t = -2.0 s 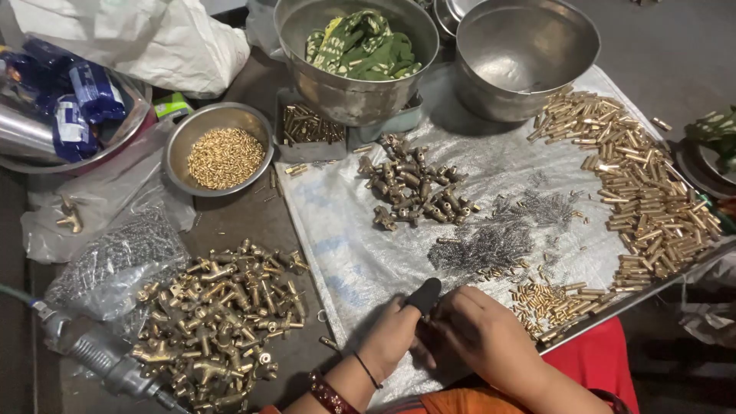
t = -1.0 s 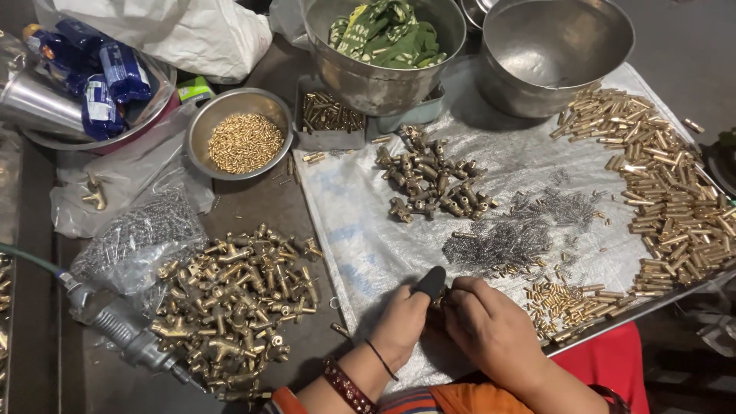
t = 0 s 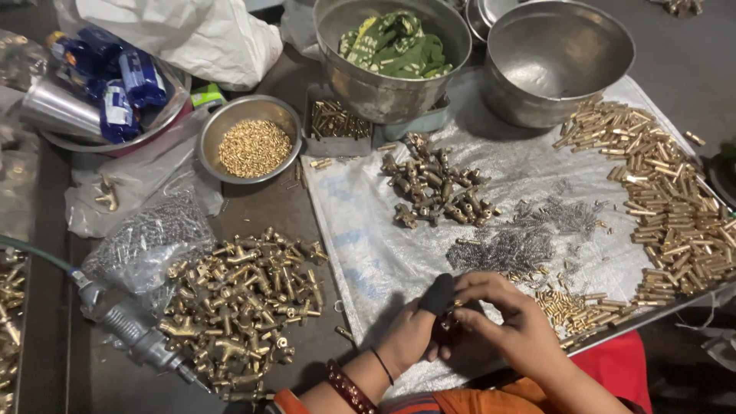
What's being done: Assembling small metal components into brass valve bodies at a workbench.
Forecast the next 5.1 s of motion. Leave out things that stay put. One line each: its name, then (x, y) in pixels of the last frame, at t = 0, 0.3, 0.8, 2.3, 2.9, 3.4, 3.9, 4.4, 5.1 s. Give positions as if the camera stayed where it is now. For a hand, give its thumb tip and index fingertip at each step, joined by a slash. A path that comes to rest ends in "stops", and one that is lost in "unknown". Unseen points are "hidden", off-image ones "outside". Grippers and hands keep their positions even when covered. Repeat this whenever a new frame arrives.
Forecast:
brass valve body: (447, 319) (451, 317) (457, 314) (448, 317) (410, 297) hidden hidden hidden hidden
brass valve body: hidden hidden hidden hidden hidden (270, 279) (403, 275) (446, 312) (430, 317)
left hand: (440, 287)/(460, 315) (456, 327)/(468, 338) (455, 337)/(468, 324) (445, 342)/(458, 327) (403, 272)/(419, 287) (241, 251)/(284, 271) (397, 248)/(420, 268) (446, 278)/(453, 309) (426, 293)/(438, 299)
right hand: (462, 319)/(459, 303) (507, 274)/(503, 268) (522, 239)/(519, 222) (476, 299)/(467, 282) (468, 301)/(465, 275) (343, 338)/(347, 323) (552, 290)/(553, 278) (528, 289)/(538, 280) (454, 316)/(451, 301)

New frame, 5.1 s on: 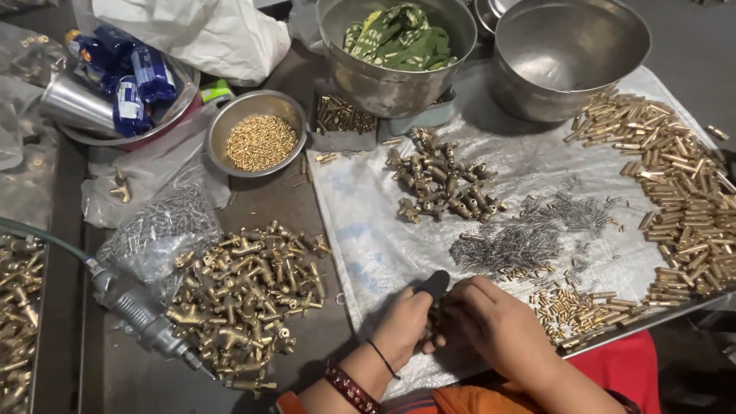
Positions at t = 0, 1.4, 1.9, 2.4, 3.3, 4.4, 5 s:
brass valve body: (435, 317) (449, 326) (445, 320) (439, 303) (451, 318) (438, 327) (423, 315)
left hand: (431, 293)/(443, 299) (445, 346)/(458, 324) (449, 340)/(463, 324) (444, 322)/(460, 305) (447, 339)/(461, 325) (447, 309)/(460, 322) (425, 275)/(434, 307)
right hand: (456, 316)/(453, 301) (474, 311)/(463, 286) (468, 326)/(466, 316) (473, 354)/(471, 336) (472, 301)/(469, 303) (570, 277)/(571, 263) (532, 312)/(533, 297)

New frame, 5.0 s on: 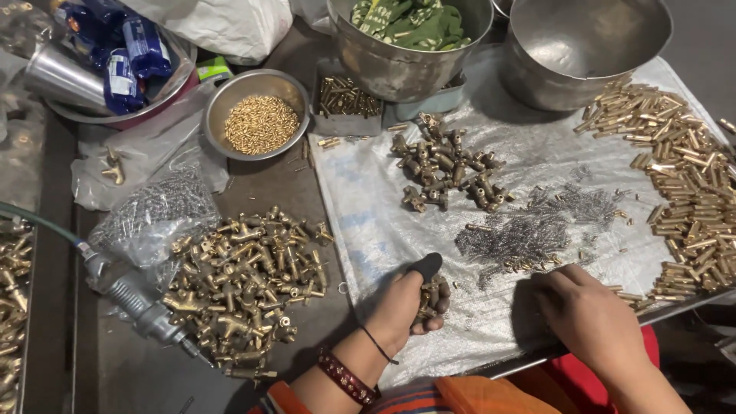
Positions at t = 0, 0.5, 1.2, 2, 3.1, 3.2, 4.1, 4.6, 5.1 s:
handful of brass valve bodies: hidden hidden hidden (444, 303) (426, 304) (425, 304) (445, 303) (449, 307) (430, 318)
left hand: (432, 260)/(441, 292) (435, 266)/(446, 285) (436, 279)/(451, 287) (454, 299)/(469, 280) (436, 294)/(454, 283) (436, 296)/(453, 280) (446, 324)/(459, 305) (451, 325)/(456, 312) (438, 301)/(457, 293)
right hand: (538, 299)/(540, 284) (460, 300)/(449, 281) (456, 296)/(459, 285) (481, 298)/(477, 279) (652, 212)/(675, 206) (656, 210)/(669, 209) (481, 291)/(463, 284) (479, 295)/(474, 262) (568, 263)/(570, 247)

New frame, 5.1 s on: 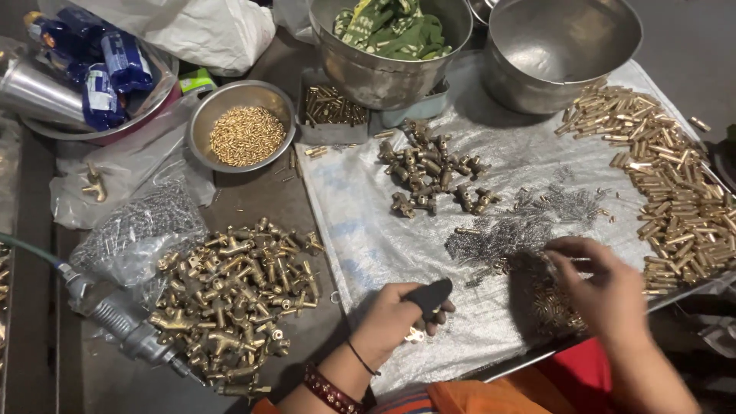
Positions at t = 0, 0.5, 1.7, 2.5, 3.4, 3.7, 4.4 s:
handful of brass valve bodies: (420, 325) (412, 309) (420, 312) hidden hidden hidden hidden
brass valve body: hidden hidden hidden (400, 201) (416, 293) (439, 307) (448, 327)
left hand: (427, 308)/(445, 299) (417, 264)/(434, 296) (423, 279)/(433, 287) (401, 234)/(410, 208) (420, 314)/(419, 284) (439, 333)/(451, 302) (453, 345)/(463, 329)
right hand: (552, 264)/(553, 248) (555, 276)/(555, 263) (441, 301)/(450, 289) (497, 309)/(502, 296) (457, 334)/(449, 309) (464, 312)/(460, 300) (467, 329)/(472, 322)

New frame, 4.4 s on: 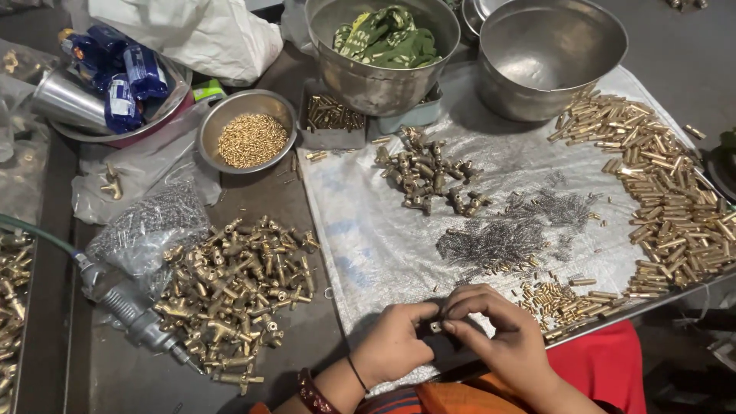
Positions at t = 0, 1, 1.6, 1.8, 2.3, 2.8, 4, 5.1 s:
brass valve body: (435, 328) (459, 318) (454, 320) (451, 321) (442, 324) (436, 316) (398, 299) hidden
short brass tube: (582, 282) (486, 306) (460, 311) hidden hidden hidden hidden hidden
handful of brass valve bodies: hidden hidden hidden hidden hidden hidden (471, 205) (428, 299)
left hand: (439, 346)/(449, 330) (453, 338)/(466, 331) (443, 340)/(459, 333) (450, 324)/(459, 334) (452, 306)/(455, 330) (440, 289)/(448, 305) (405, 262)/(414, 296) (431, 316)/(448, 301)
right hand: (450, 329)/(455, 322) (499, 310)/(493, 296) (475, 312)/(466, 303) (465, 327)/(460, 307) (520, 304)/(516, 290) (471, 313)/(469, 298) (461, 207)/(468, 193) (455, 290)/(455, 270)

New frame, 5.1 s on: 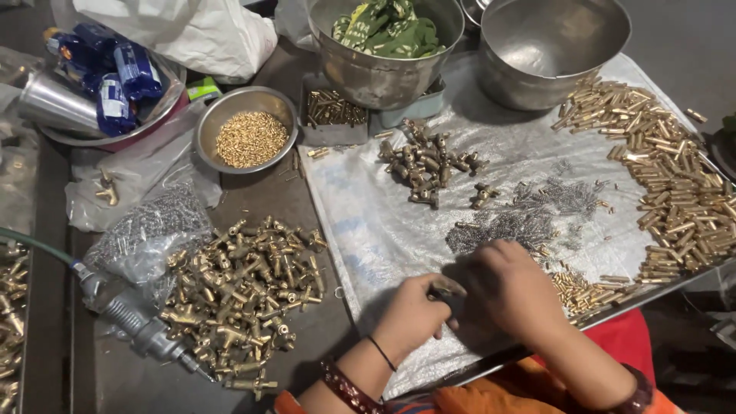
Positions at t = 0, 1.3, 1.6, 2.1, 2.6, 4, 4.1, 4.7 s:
handful of brass valve bodies: (442, 293) (459, 300) (456, 301) (458, 308) (448, 324) (443, 319) (443, 317) (427, 310)
brass valve body: (483, 194) (483, 194) (483, 194) (483, 194) (483, 194) (483, 194) (483, 194) (456, 252)
left hand: (446, 310)/(462, 294) (457, 322)/(483, 308) (455, 322)/(473, 300) (458, 329)/(467, 315) (458, 301)/(470, 320) (442, 287)/(448, 299) (451, 277)/(464, 300) (431, 267)/(451, 270)
right hand: (471, 283)/(469, 262) (659, 206)/(652, 194) (537, 256)/(526, 251) (486, 294)/(471, 291) (582, 259)/(581, 242) (464, 309)/(464, 297) (467, 304)/(470, 291) (480, 254)/(476, 232)

